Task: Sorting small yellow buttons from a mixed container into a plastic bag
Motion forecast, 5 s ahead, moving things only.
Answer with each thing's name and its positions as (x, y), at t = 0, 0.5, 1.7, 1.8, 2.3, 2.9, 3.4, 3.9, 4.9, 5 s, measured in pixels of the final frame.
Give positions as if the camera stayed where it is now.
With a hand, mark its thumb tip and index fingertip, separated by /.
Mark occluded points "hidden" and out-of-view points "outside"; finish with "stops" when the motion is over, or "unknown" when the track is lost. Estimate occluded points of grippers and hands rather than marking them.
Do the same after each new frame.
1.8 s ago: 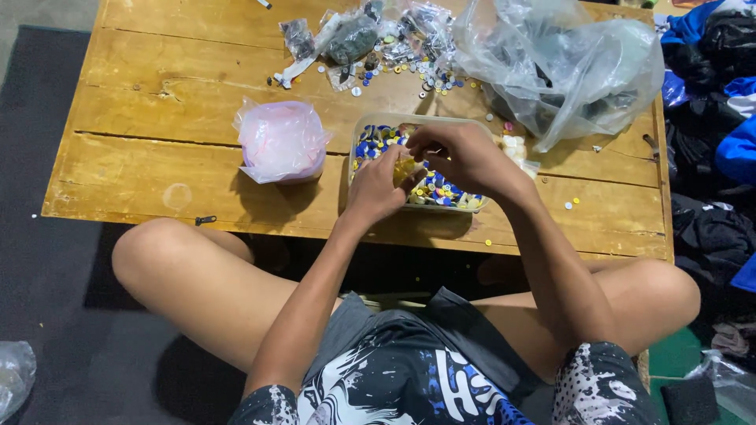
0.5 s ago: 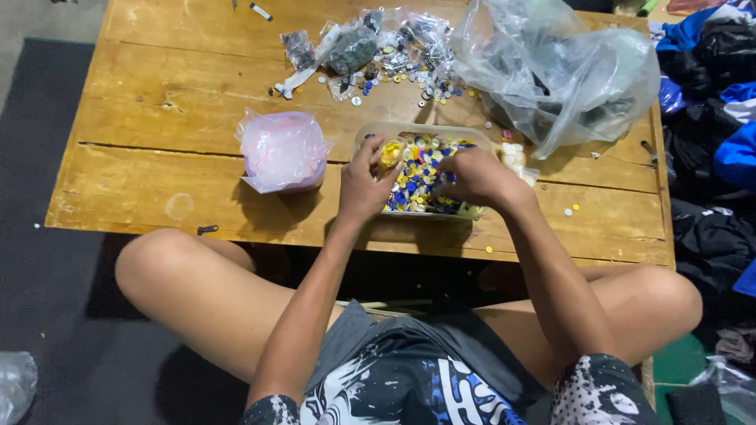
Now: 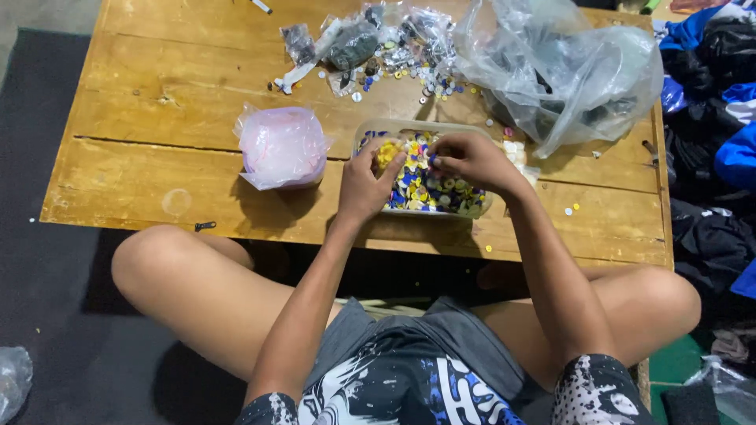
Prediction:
left hand: (405, 157)/(396, 141) (409, 161)/(401, 148) (410, 165)/(403, 154) (410, 165)/(404, 154) (389, 145)/(384, 137) (395, 147)/(389, 144) (394, 148)/(388, 144) (397, 149)/(391, 145) stops
right hand: (431, 168)/(426, 160) (446, 138)/(436, 133) (464, 140)/(457, 130) (459, 158)/(458, 147) (414, 192)/(399, 181) (435, 162)/(426, 142) (443, 192)/(436, 195) (457, 165)/(445, 159) (437, 165)/(428, 156) (443, 162)/(432, 154)

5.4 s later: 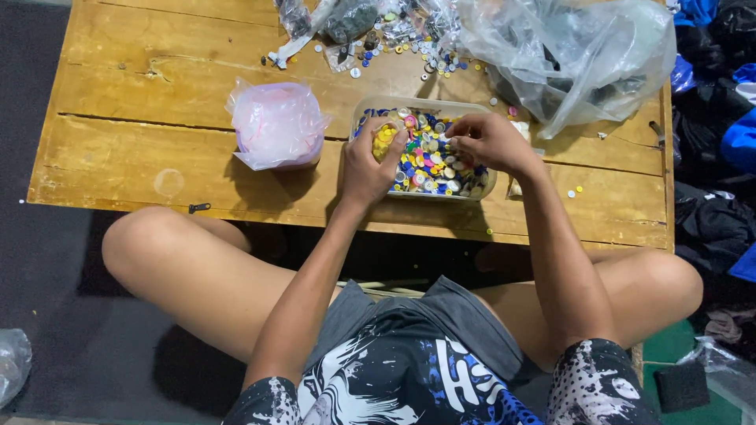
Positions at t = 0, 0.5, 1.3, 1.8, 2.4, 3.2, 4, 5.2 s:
small plastic bag of yellow buttons: (384, 139) (385, 140) (406, 157) (403, 151) (395, 147) stops
left hand: (404, 131)/(395, 126) (406, 133)/(397, 129) (418, 167)/(420, 147) (420, 152)/(419, 144) (417, 144)/(414, 136) (413, 143)/(408, 138) stops
right hand: (448, 147)/(445, 140) (435, 152)/(431, 146) (433, 140)/(416, 133) (461, 122)/(447, 112) (433, 144)/(436, 137) (448, 137)/(434, 126) (426, 155)/(421, 151) (446, 140)/(431, 135)

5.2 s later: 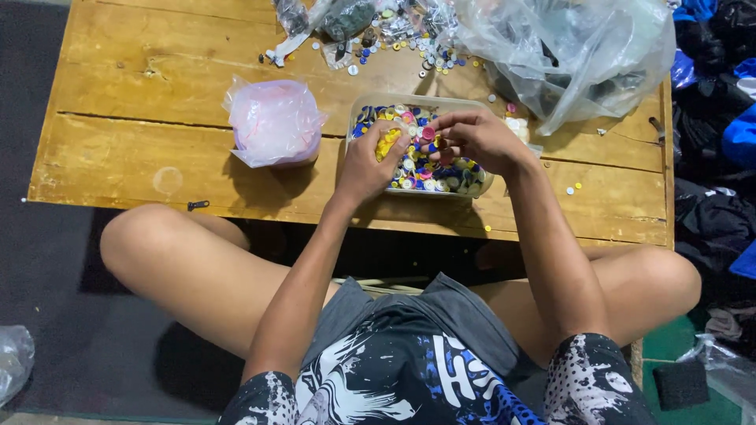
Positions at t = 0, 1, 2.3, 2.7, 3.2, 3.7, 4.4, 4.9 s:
small plastic bag of yellow buttons: (387, 142) (388, 141) (388, 141) (389, 142) (391, 142) (390, 144) (403, 159) (396, 142)
left hand: (408, 138)/(403, 136) (411, 139)/(405, 135) (409, 138)/(405, 137) (412, 137)/(406, 134) (412, 139)/(405, 134) (414, 143)/(405, 137) (418, 172)/(418, 149) (415, 145)/(405, 132)
right hand: (443, 136)/(428, 130) (445, 131)/(434, 127) (455, 135)/(446, 130) (429, 174)/(426, 165) (425, 159)/(423, 153) (432, 144)/(428, 134) (422, 142)/(414, 129) (414, 178)/(406, 156)

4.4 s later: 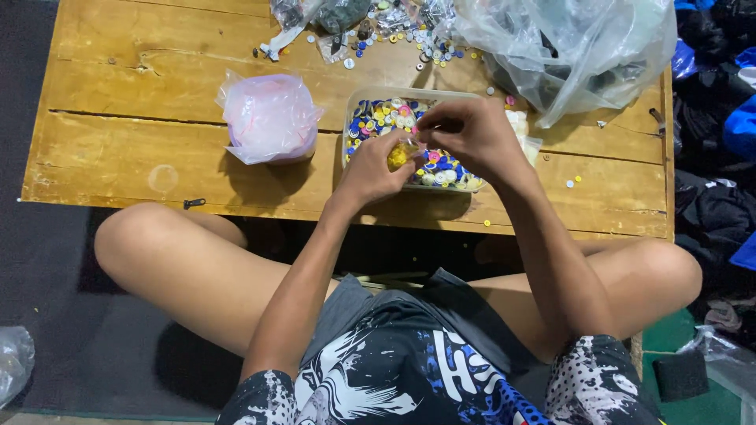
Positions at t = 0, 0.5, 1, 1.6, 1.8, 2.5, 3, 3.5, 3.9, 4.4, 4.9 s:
small plastic bag of yellow buttons: (400, 155) (393, 138) (390, 138) (389, 138) (392, 139) (398, 147) (399, 150) (400, 153) (399, 152) (393, 142) (378, 133)
left hand: (416, 168)/(416, 145) (412, 141)/(402, 127) (409, 141)/(400, 129) (408, 141)/(400, 127) (411, 143)/(401, 129) (415, 160)/(410, 138) (416, 165)/(407, 144) (412, 168)/(411, 144) (417, 166)/(413, 144) (412, 148)/(406, 130) (394, 130)/(391, 125)
right hand: (419, 138)/(411, 125) (412, 175)/(403, 151) (439, 141)/(422, 133) (430, 135)/(427, 124) (435, 134)/(432, 119) (433, 116)/(435, 98) (418, 128)/(412, 111) (426, 134)/(417, 119) (430, 127)/(420, 110) (444, 137)/(440, 127) (455, 122)/(442, 108)

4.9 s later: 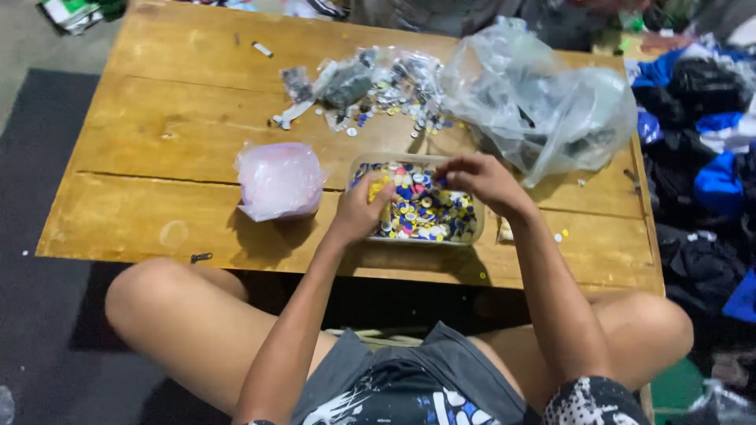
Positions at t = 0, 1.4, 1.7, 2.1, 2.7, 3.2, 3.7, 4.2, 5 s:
small plastic bag of yellow buttons: (379, 188) (382, 183) (383, 179) (382, 180) (374, 166) (376, 169) (386, 197) (379, 151) (385, 181)
left hand: (394, 185)/(391, 181) (401, 181)/(396, 179) (399, 177)/(394, 175) (398, 181)/(396, 176) (385, 158)/(383, 158) (393, 159)/(389, 156) (404, 194)/(395, 182) (393, 149)/(392, 142) (396, 174)/(395, 173)
right hand: (449, 180)/(437, 167) (414, 186)/(428, 180) (403, 187)/(410, 171) (440, 201)/(435, 195) (419, 192)/(419, 178) (418, 213)/(407, 196) (449, 225)/(446, 210) (430, 178)/(425, 174) (443, 159)/(434, 152)

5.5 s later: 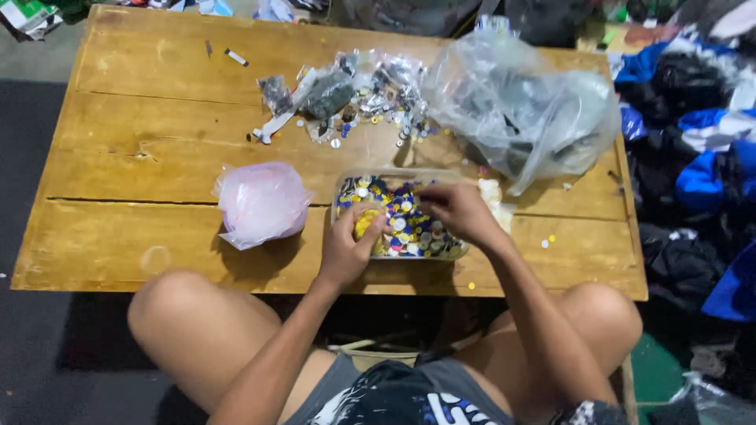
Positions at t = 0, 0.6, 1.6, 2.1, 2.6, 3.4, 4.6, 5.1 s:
small plastic bag of yellow buttons: (367, 222) (380, 227) (386, 233) (383, 230) (370, 221) (352, 217) (374, 222) (369, 227)
left hand: (385, 219)/(384, 212) (396, 226)/(396, 219) (390, 244)/(389, 231) (392, 238)/(393, 221) (387, 216)/(387, 199) (370, 211)/(369, 193) (394, 218)/(393, 202) (388, 224)/(388, 207)
right hand: (424, 210)/(412, 195) (429, 184)/(417, 178) (401, 226)/(375, 212) (401, 200)/(386, 192) (408, 223)/(402, 210) (410, 190)/(403, 188) (429, 194)/(425, 193) (394, 220)/(398, 212)

